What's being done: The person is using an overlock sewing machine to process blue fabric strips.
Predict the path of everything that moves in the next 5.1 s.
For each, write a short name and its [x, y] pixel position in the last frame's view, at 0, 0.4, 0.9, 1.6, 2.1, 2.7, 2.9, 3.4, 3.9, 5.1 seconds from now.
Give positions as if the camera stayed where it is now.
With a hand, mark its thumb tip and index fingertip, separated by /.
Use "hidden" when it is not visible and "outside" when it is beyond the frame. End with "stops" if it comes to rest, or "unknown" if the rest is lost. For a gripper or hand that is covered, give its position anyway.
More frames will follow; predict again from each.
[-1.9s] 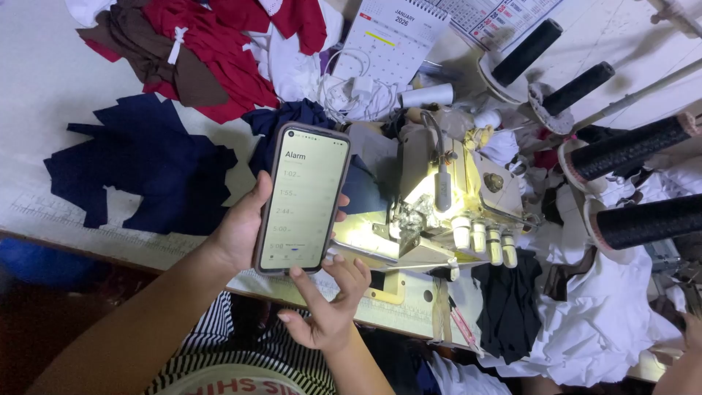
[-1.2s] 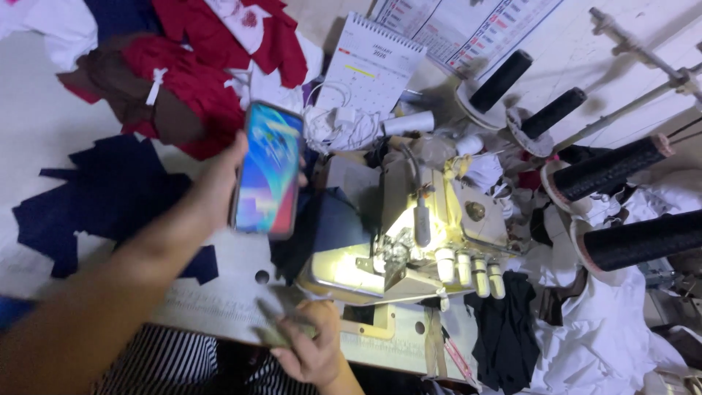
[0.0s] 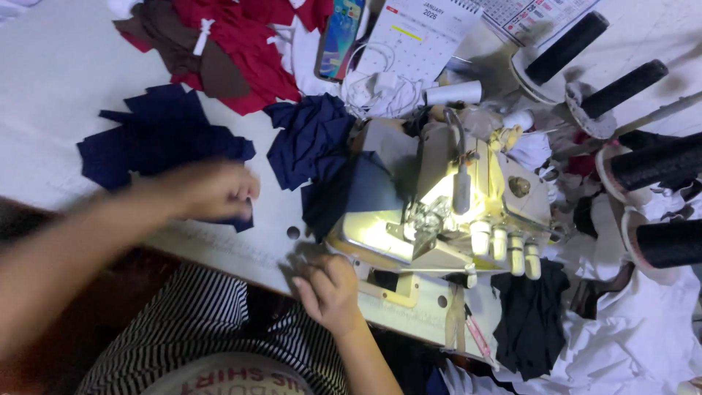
navy blue fabric strip: hidden [241, 229] [242, 244] [312, 251] [277, 252] [291, 299] [326, 336] [403, 338] [449, 349] [395, 248]
left hand: [247, 214]/[248, 203] [282, 188]/[286, 188] [238, 241]/[269, 263] [321, 206]/[339, 174] [253, 127]/[263, 110] [315, 199]/[308, 152] [353, 278]/[368, 250] [396, 329]/[409, 312] [422, 335]/[431, 292] [385, 224]/[389, 209]
right hand: [298, 279]/[303, 269] [257, 231]/[272, 196] [281, 246]/[292, 241] [296, 309]/[294, 305] [319, 367]/[325, 375] outside outside [392, 351]/[400, 347] [425, 351]/[428, 346] [402, 255]/[422, 249]

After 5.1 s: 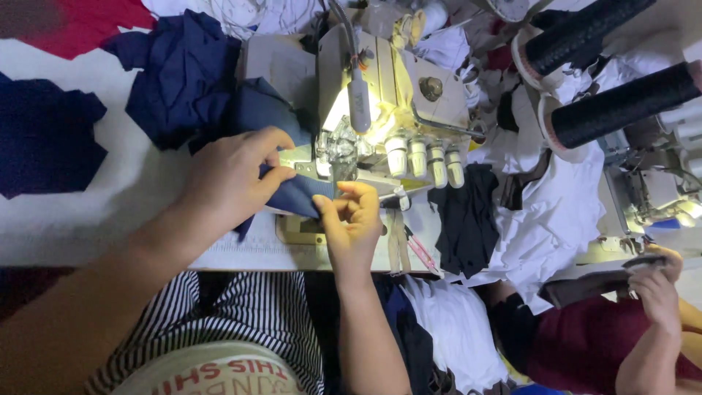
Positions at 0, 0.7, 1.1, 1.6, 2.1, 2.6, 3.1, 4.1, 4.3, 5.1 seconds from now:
navy blue fabric strip: [296, 194] [303, 187] [298, 179] [279, 138] [265, 128] stops
navy blue fabric strip: hidden hidden hidden hidden [53, 132] [18, 70] [197, 221] [222, 219] [213, 214] [277, 297]
left hand: [288, 167]/[288, 148] [291, 160]/[289, 162] [285, 148]/[286, 152] [262, 102]/[258, 98] [70, 145]/[65, 157] [11, 2]/[5, 15] [218, 189]/[212, 195] [52, 192]/[76, 159] outside [301, 246]/[290, 201]
right hand: [319, 197]/[340, 186] [313, 224]/[324, 200] [312, 221]/[326, 194] [313, 235]/[341, 217] [308, 227]/[309, 238] [218, 230]/[227, 245] [246, 212]/[241, 214] [411, 246]/[412, 230] [399, 257]/[403, 233] [314, 337]/[298, 316]

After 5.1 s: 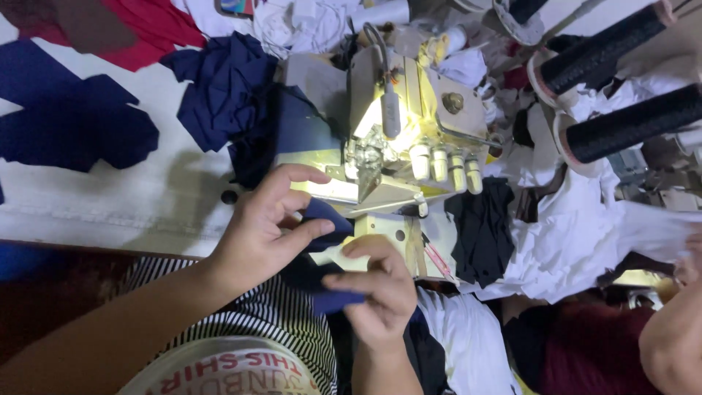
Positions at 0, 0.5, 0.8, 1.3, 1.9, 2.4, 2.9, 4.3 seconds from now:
navy blue fabric strip: [313, 263] [337, 241] [345, 236] [331, 211] [334, 175] [329, 159] [298, 134] [298, 134]
left hand: [333, 223]/[326, 183] [327, 243]/[342, 202] [334, 252]/[343, 201] [315, 199]/[317, 170] [316, 162]/[316, 155] [319, 148]/[316, 139] [163, 113]/[169, 118] outside
right hand: [346, 295]/[331, 280] [345, 248]/[351, 247] [343, 240]/[354, 246] [359, 205]/[370, 207] [339, 214]/[349, 193] [338, 210]/[357, 185] [335, 226]/[334, 233] [235, 184]/[240, 188]

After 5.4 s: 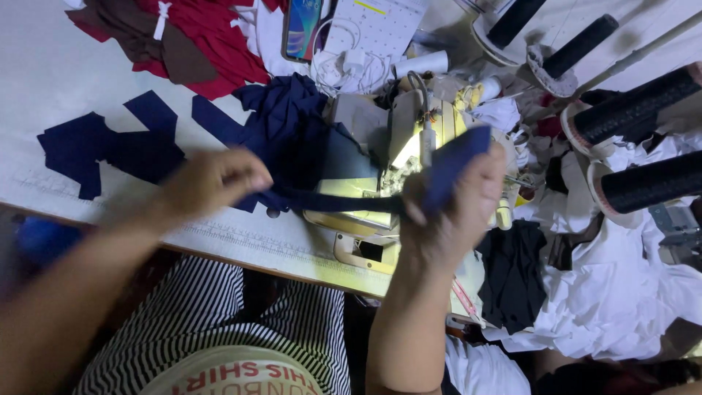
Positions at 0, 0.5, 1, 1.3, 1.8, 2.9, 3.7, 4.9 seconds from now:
navy blue fabric strip: [356, 204] [210, 379] [288, 308] [322, 282] [356, 247] [312, 223] [386, 244] [375, 201]
left hand: [263, 182]/[268, 182] [270, 353]/[341, 348] [232, 194]/[243, 188] [202, 177]/[201, 190] [368, 248]/[365, 239] [325, 144]/[315, 104] [369, 257]/[381, 229] [354, 199]/[352, 188]
right hand: [490, 160]/[478, 149] [231, 361]/[224, 354] [325, 307]/[323, 316] [344, 269]/[341, 275] [365, 258]/[373, 245] [351, 332]/[328, 333] [384, 271]/[387, 271] [366, 227]/[392, 212]

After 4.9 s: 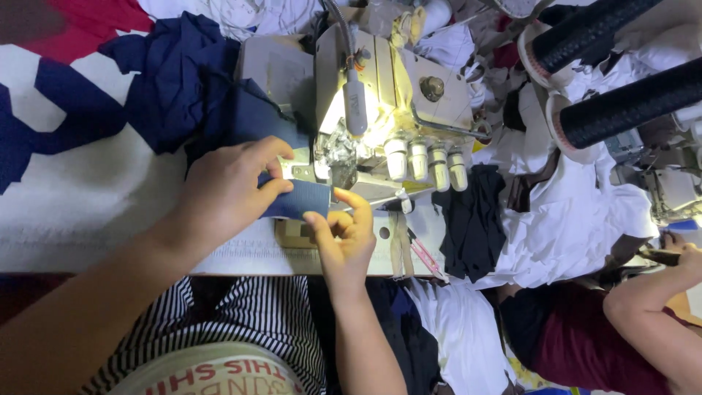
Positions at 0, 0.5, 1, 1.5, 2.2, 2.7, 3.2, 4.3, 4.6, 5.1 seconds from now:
navy blue fabric strip: [299, 199] [301, 184] [291, 161] [253, 136] stops
navy blue fabric strip: [86, 112] [86, 112] [86, 112] [95, 116] [242, 234] [195, 220] [133, 188] [306, 283] [311, 280] [289, 270]
left hand: [287, 184]/[280, 172] [286, 169]/[285, 154] [289, 143]/[278, 133] [51, 73]/[23, 60] [244, 209]/[250, 159] [111, 107]/[102, 89] unknown
right hand: [307, 214]/[337, 191] [311, 225]/[323, 201] [308, 220]/[335, 190] [314, 230]/[316, 240] [232, 258]/[231, 236] [281, 322]/[277, 318] [293, 297]/[298, 276] [321, 281]/[330, 290] [326, 273]/[337, 286] [313, 256]/[311, 251]

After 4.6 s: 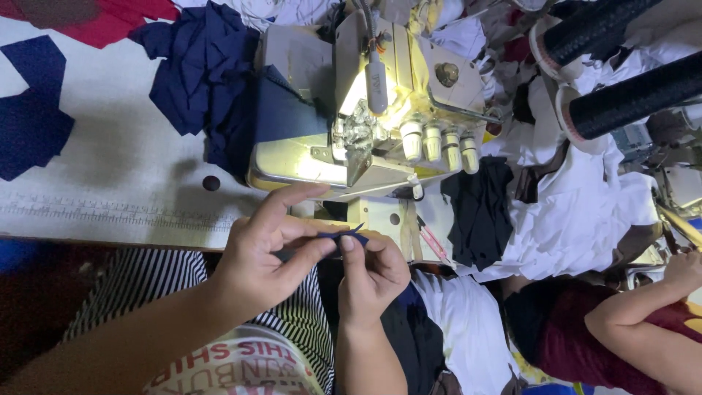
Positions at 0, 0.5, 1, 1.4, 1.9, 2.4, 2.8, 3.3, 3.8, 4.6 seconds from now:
navy blue fabric strip: [341, 238] [321, 229] [318, 177] [317, 166] [304, 134] [282, 114] stops
navy blue fabric strip: hidden hidden hidden hidden hidden [42, 96] [42, 71] [308, 84] [230, 131] [255, 279]
left hand: [333, 252]/[324, 187] [319, 235]/[321, 185] [298, 161]/[296, 148] [294, 151]/[294, 138] [299, 121]/[292, 109] [29, 55]/outside outside [312, 19]/[363, 26] outside [303, 208]/[297, 153]
right hand: [350, 239]/[359, 251] [340, 219]/[338, 216] [333, 197]/[353, 184] [327, 206]/[337, 184] [330, 212]/[357, 192] [327, 212]/[330, 225] [305, 216]/[300, 222] [251, 106]/[261, 63] [243, 261]/[244, 254] [300, 343]/[291, 332]

